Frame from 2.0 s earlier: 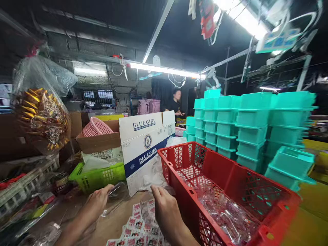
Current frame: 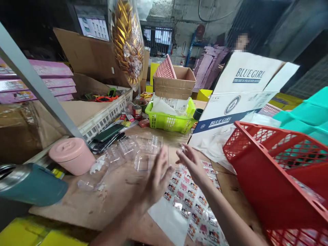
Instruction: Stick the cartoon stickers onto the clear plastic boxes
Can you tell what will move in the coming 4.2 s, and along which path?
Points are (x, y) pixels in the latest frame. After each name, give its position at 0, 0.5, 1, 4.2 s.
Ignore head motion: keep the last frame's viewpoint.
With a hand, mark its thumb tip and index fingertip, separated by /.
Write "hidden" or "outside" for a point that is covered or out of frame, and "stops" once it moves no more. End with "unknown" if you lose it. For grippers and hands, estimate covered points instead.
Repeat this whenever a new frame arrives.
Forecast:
left hand: (172, 167)/(165, 147) (208, 203)/(212, 185) (190, 181)/(197, 171) (197, 186)/(204, 191)

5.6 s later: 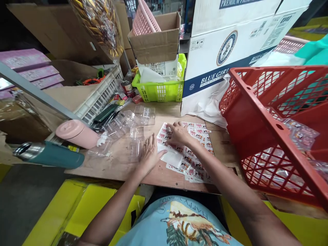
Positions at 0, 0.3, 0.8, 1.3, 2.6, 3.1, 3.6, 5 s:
cartoon sticker sheet with white backing: (172, 147) (171, 146) (191, 152) (187, 152) (175, 152) stops
clear plastic box: (135, 150) (135, 150) (135, 150) (135, 150) (135, 150) (133, 150) (155, 146) (171, 145)
cartoon sticker: hidden hidden hidden (180, 136) (176, 140) (197, 127) (186, 132) (174, 144)
left hand: (165, 149)/(158, 133) (166, 144)/(165, 137) (173, 140)/(172, 138) (181, 141)/(180, 139) (165, 129)/(180, 134) (137, 147)/(133, 140) (152, 142)/(153, 138) (176, 150)/(174, 142)
right hand: (166, 141)/(167, 122) (170, 132)/(174, 120) (188, 128)/(189, 129) (180, 137)/(180, 142) (182, 146)/(183, 136) (199, 132)/(198, 128) (202, 148)/(193, 134) (191, 158)/(184, 149)

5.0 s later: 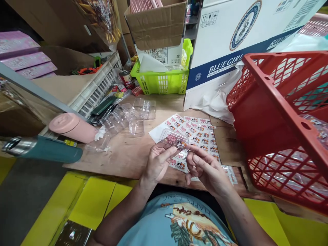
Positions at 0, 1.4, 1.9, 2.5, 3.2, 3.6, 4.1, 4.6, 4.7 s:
cartoon sticker sheet with white backing: (167, 131) (167, 131) (180, 141) (188, 151) (167, 147) stops
clear plastic box: (147, 109) (147, 109) (147, 109) (147, 109) (147, 109) (147, 116) (159, 118) (179, 133) (180, 134)
cartoon sticker: hidden hidden hidden (184, 130) (187, 128) (199, 100) (168, 89) (208, 83) (204, 107)
left hand: (178, 149)/(176, 140) (224, 128)/(230, 115) (183, 131)/(180, 127) (185, 135)/(188, 135) (177, 124)/(191, 130) (153, 119)/(155, 100) (153, 122)/(163, 105) (181, 136)/(184, 134) (181, 137)/(183, 133)
right hand: (194, 159)/(187, 148) (299, 191)/outside (187, 127)/(191, 117) (185, 133)/(183, 136) (204, 128)/(200, 129) (198, 130)/(206, 110) (158, 126)/(171, 96) (190, 127)/(204, 100) (217, 136)/(206, 116)

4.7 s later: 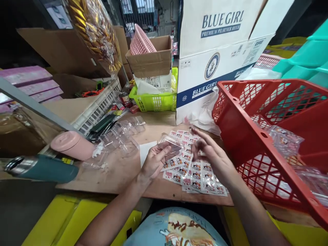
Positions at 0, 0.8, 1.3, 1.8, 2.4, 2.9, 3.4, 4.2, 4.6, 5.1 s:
cartoon sticker sheet with white backing: (159, 156) (159, 156) (159, 156) (159, 156) (159, 156) (159, 156) (154, 132) (178, 167) (173, 171) (170, 171)
clear plastic box: (171, 146) (174, 154) (175, 153) (177, 154) (176, 150) (192, 153) outside (309, 171) stops
cartoon sticker: (188, 123) (178, 153) (179, 154) (179, 154) (178, 151) (194, 156) hidden hidden hidden hidden
left hand: (172, 149)/(174, 145) (181, 160)/(181, 154) (181, 161)/(180, 154) (176, 154)/(177, 154) (177, 153)/(178, 152) (183, 140)/(195, 147) (161, 141)/(164, 141) (180, 150)/(180, 145) (178, 152)/(177, 148) (178, 152)/(178, 148)
right hand: (199, 145)/(191, 130) (203, 162)/(187, 157) (200, 162)/(186, 157) (195, 161)/(184, 155) (185, 169)/(189, 147) (209, 158)/(199, 144) (227, 168)/(240, 144) (183, 148)/(180, 144) (179, 148)/(178, 148) (179, 149)/(177, 147)

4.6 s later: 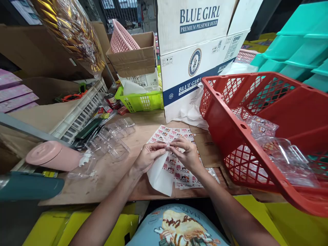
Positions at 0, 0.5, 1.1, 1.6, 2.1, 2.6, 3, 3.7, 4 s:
cartoon sticker sheet with white backing: (163, 171) (160, 171) (167, 158) (158, 158) stops
clear plastic box: (119, 152) (119, 152) (119, 152) (119, 152) (116, 150) (141, 148) (161, 152) (165, 149) (166, 150)
cartoon sticker: (168, 147) (167, 145) (184, 135) (173, 141) (172, 138) (171, 148) (168, 150) stops
left hand: (167, 151)/(167, 147) (167, 151)/(168, 147) (162, 148)/(164, 139) (170, 147)/(171, 142) (132, 153)/(127, 150) (140, 146)/(143, 146) (164, 152)/(163, 149) (167, 154)/(167, 149) (167, 154)/(168, 149)
right hand: (168, 147)/(168, 147) (169, 148)/(166, 146) (183, 132)/(181, 136) (181, 137)/(179, 141) (179, 144)/(178, 140) (180, 156)/(176, 148) (182, 162)/(176, 152) (178, 160)/(173, 150) (177, 158)/(173, 151)

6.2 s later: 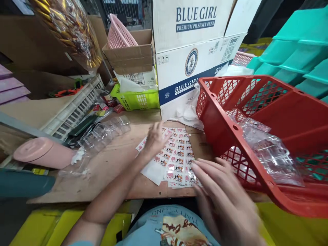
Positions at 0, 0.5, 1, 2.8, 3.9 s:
cartoon sticker sheet with white backing: (158, 161) (156, 160) (161, 163) (160, 132) (160, 132)
clear plastic box: (122, 124) (122, 124) (122, 124) (134, 136) (123, 146)
cartoon sticker: hidden hidden (161, 137) (140, 110) hidden
left hand: (175, 136)/(171, 124) (154, 141)/(154, 141) (159, 143)/(160, 141) (134, 148)/(137, 117) (123, 140)/(130, 139)

